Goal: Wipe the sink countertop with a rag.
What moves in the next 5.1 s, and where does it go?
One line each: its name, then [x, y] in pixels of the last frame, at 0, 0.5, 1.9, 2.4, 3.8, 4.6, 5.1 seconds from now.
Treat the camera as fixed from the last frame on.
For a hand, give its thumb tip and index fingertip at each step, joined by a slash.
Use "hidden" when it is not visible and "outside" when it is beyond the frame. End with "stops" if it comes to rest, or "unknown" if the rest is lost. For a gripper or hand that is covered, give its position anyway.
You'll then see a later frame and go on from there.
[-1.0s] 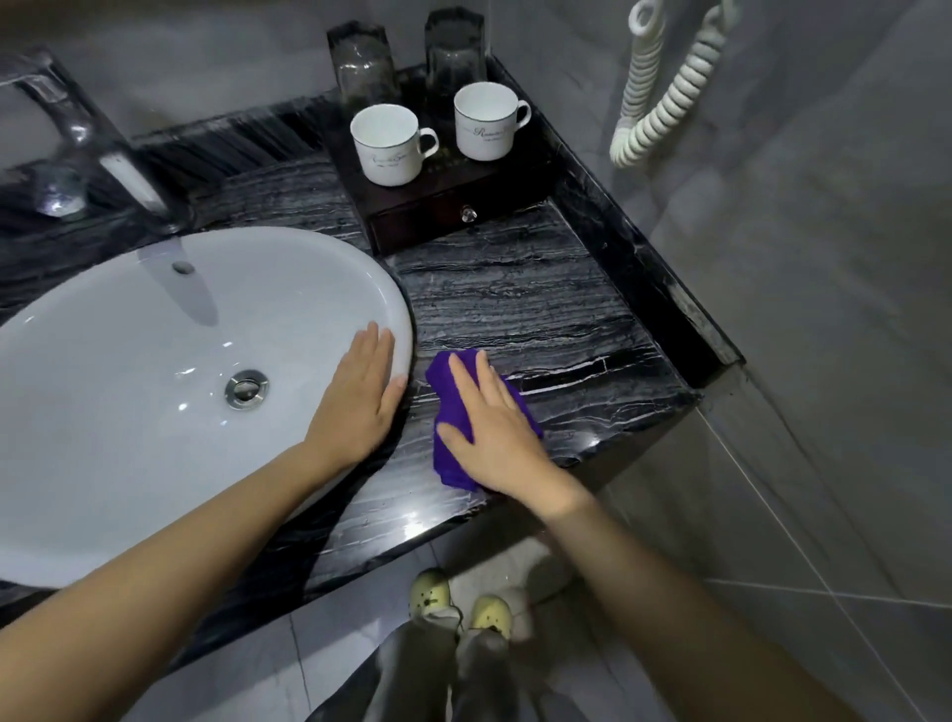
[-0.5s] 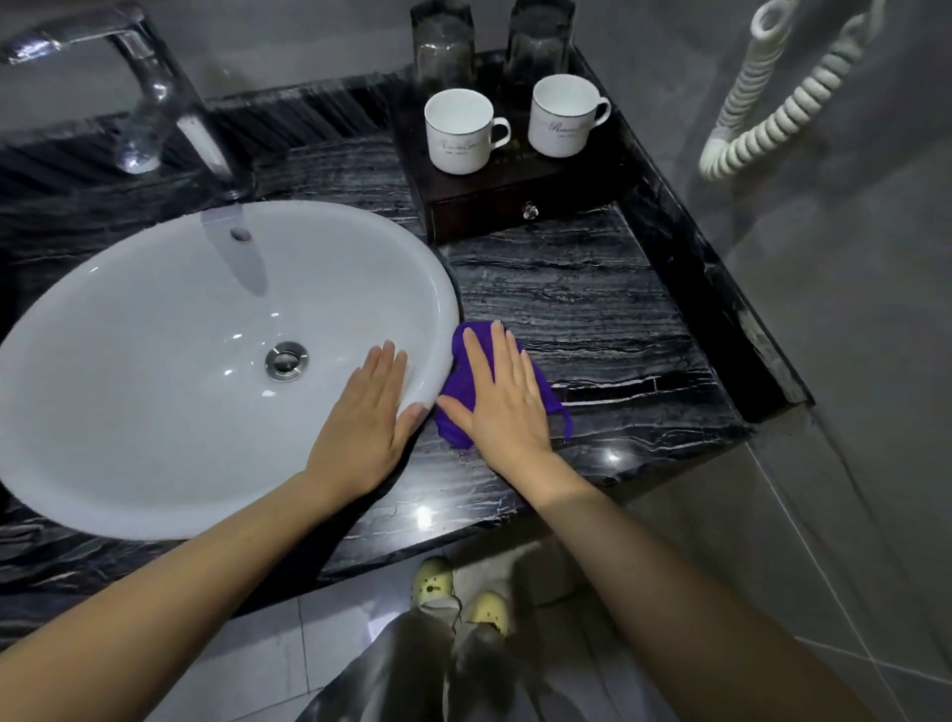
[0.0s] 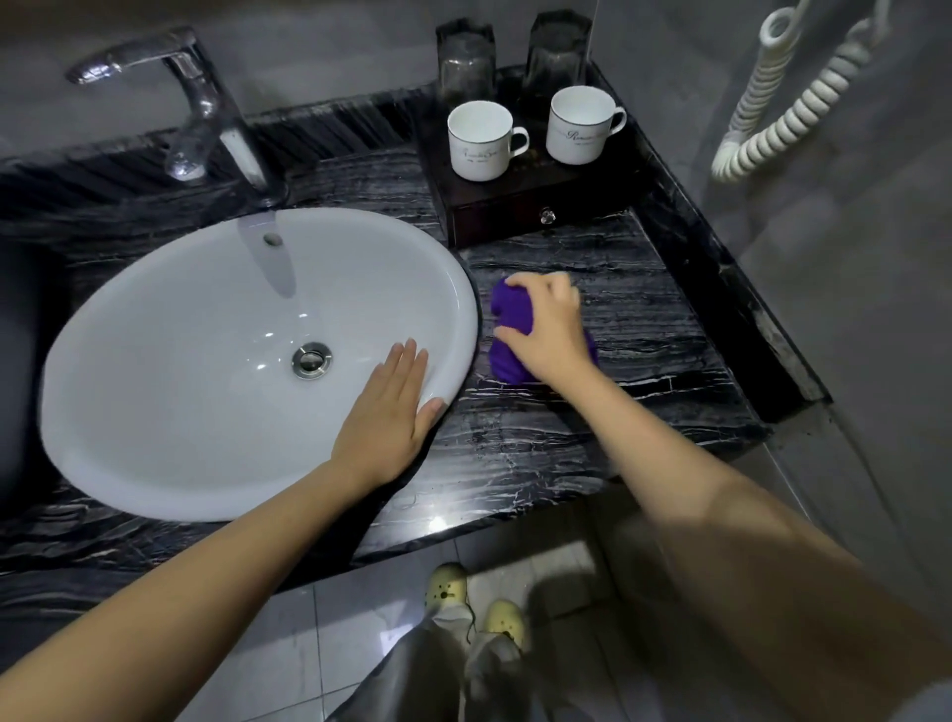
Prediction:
purple rag: [533, 333] [539, 394] [563, 383] [498, 433] [434, 490] [249, 571] [44, 567]
left hand: [435, 399]/[417, 349] [437, 397]/[419, 350] [400, 425]/[380, 378] [391, 441]/[371, 387] [194, 476]/[179, 428] [3, 637]/[15, 558] outside
right hand: [497, 328]/[508, 282] [507, 383]/[503, 342] [527, 388]/[515, 351] [467, 460]/[466, 418] [397, 513]/[421, 463] [214, 611]/[224, 553] [1, 595]/[7, 531]

